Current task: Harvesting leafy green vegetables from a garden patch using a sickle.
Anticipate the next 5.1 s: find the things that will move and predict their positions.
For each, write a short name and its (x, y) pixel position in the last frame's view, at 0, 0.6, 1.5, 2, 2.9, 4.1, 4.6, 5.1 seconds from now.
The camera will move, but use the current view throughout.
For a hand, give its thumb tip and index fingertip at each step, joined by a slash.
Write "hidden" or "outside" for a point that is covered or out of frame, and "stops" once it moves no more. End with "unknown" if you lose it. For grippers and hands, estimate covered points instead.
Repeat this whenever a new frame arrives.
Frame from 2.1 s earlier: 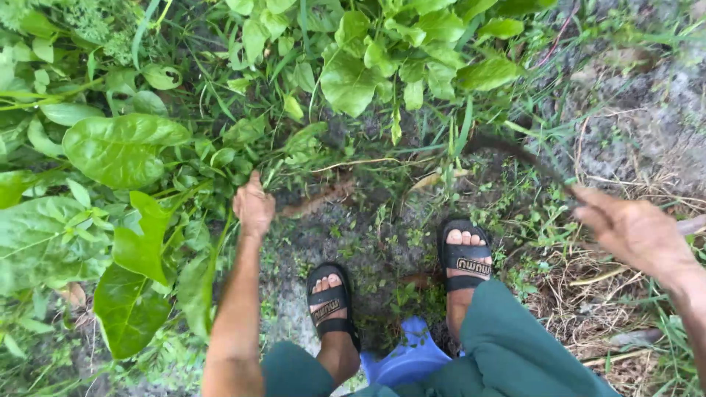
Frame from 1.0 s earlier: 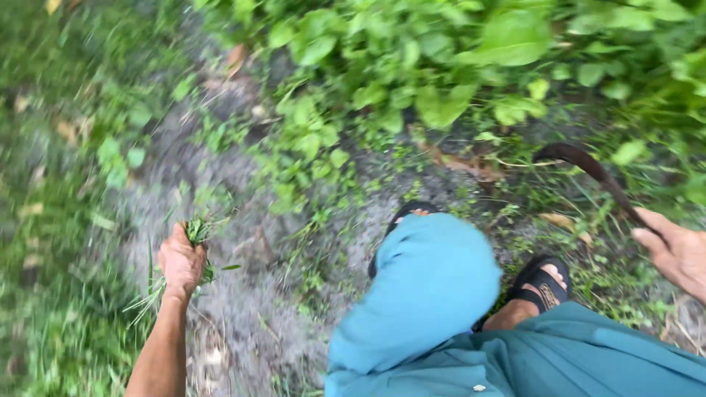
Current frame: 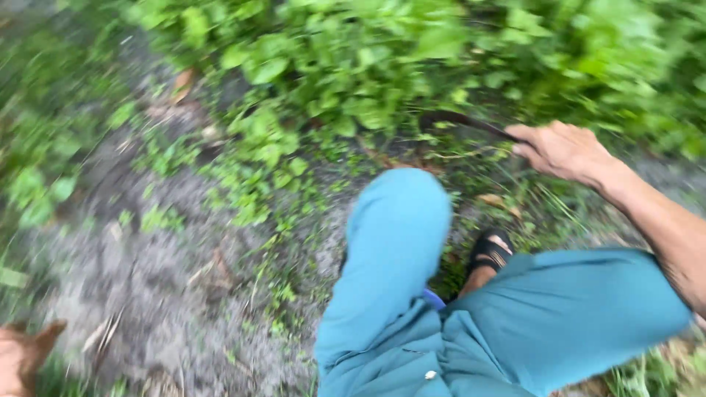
dark curved sickle: (477, 124) (560, 82) (660, 69) (544, 125) outside (515, 49) (515, 44) (541, 59)
left hand: (66, 318)/(20, 323) outside (544, 10)/(542, 15) (456, 125)/(457, 125) (537, 48)/(521, 12) (463, 8)/(467, 15) (448, 66)/(446, 58) (441, 35)/(444, 30)
right hand: (523, 149)/(512, 130) (597, 131)/(589, 118) (698, 129)/(688, 117) (565, 168)/(562, 157) (586, 58)/(592, 37) (517, 88)/(519, 80) (521, 90)/(522, 78) (545, 117)/(543, 122)

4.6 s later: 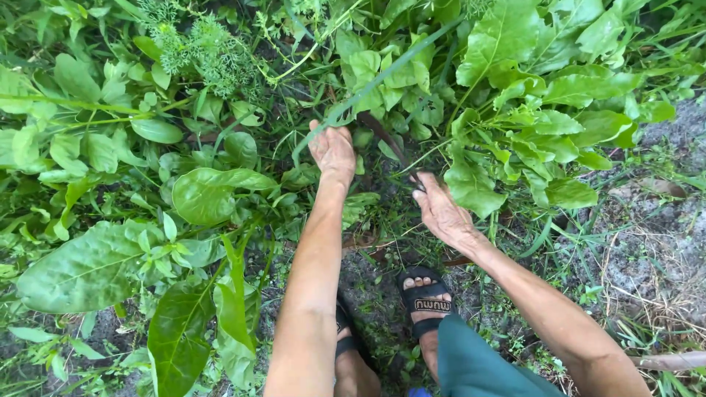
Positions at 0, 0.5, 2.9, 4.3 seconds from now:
dark curved sickle: (388, 139) (429, 141) (410, 103) (366, 172)
left hand: (341, 150)/(335, 142) (310, 133)/(312, 125) (372, 157)/(378, 134) (330, 182)/(334, 172)
right hand: (416, 194)/(413, 175) (458, 217)/(459, 215) (436, 158)/(434, 146) (403, 210)/(399, 208)

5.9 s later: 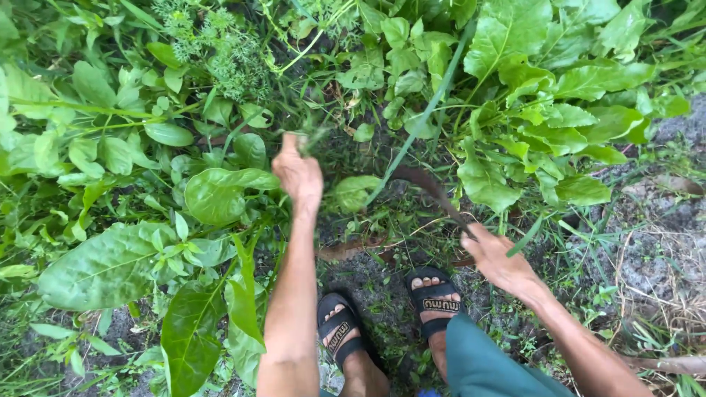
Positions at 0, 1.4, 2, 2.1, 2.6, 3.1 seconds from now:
dark curved sickle: (435, 190) (421, 198) (382, 167) (355, 182) (433, 171) (437, 162)
left hand: (307, 151)/(312, 134) (382, 193)/(368, 163) (328, 187)/(320, 186) (326, 201)/(322, 200) (327, 216)/(322, 199) (352, 155)/(330, 153)
right hand: (468, 238)/(465, 239) (437, 226)/(436, 222) (414, 217)/(412, 216) (393, 218)/(390, 216) (464, 222)/(462, 221) (461, 221)/(459, 221)

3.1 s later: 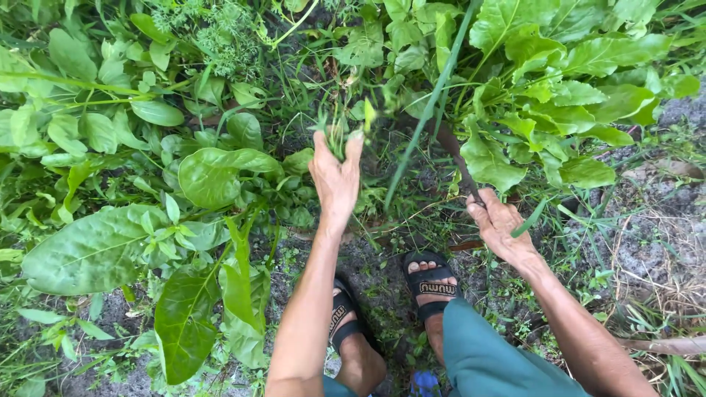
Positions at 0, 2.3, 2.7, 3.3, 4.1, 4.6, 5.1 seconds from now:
dark curved sickle: (450, 143) (396, 167) (473, 186) (372, 218) (408, 193) (373, 223) (412, 211)
small clump of green weeds: hidden (428, 266) (461, 294) (404, 250) hidden hidden (410, 253)
left hand: (361, 133)/(337, 130) (414, 258)/(422, 254) (452, 288)/(456, 283) (401, 258)/(393, 240) (350, 193)/(335, 207) (346, 240)/(337, 226) (405, 266)/(408, 254)
right hand: (473, 206)/(470, 206) (434, 201)/(433, 196) (516, 227)/(520, 224) (416, 227)/(413, 221) (443, 224)/(444, 216) (426, 207)/(428, 208) (465, 237)/(460, 231)

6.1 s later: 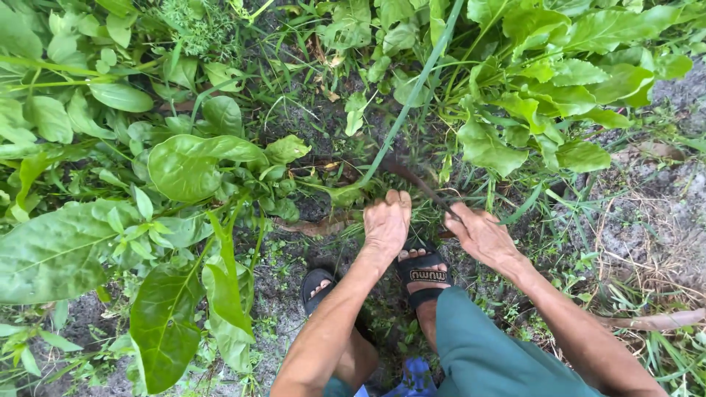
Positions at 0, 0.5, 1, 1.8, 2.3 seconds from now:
dark curved sickle: (417, 181) (515, 203) (491, 181) (351, 74) (402, 32)
small clump of green weeds: (375, 205) (421, 200) (409, 160) hidden hidden
left hand: (404, 204)/(400, 201) (415, 206)/(414, 187) (418, 177)/(389, 152) (296, 86)/(287, 72) (295, 33)/(294, 29)
right hand: (452, 222)/(451, 222) (548, 243)/(550, 248) (499, 208)/(499, 207) (383, 151)/(379, 135) (422, 125)/(419, 104)

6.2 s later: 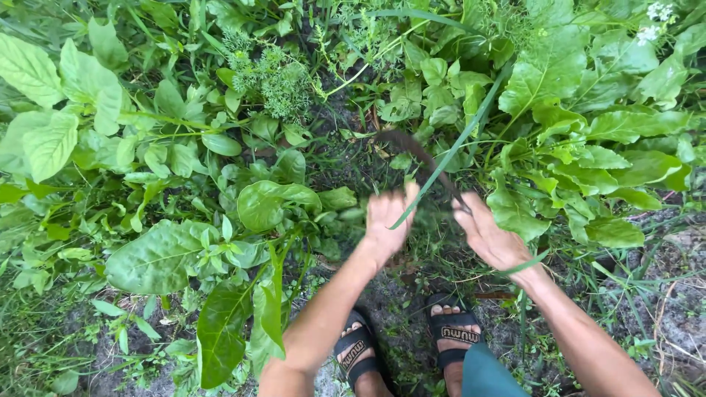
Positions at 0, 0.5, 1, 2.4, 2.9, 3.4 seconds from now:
dark curved sickle: (425, 158) (399, 169) (366, 176) (421, 180) (385, 196) (450, 230)
bunch of thin green grass: (392, 204) (350, 203) (330, 192) (372, 213) (358, 246) (377, 257)
left hand: (410, 198)/(404, 196) (369, 203)/(369, 192) (328, 196)/(323, 187) (364, 195)/(359, 194) (375, 229)/(369, 208) (375, 264)/(376, 263)
right hand: (459, 215)/(452, 210) (437, 219)/(434, 216) (399, 214)/(398, 214) (449, 232)/(447, 228) (420, 234)/(418, 230) (489, 279)/(484, 271)

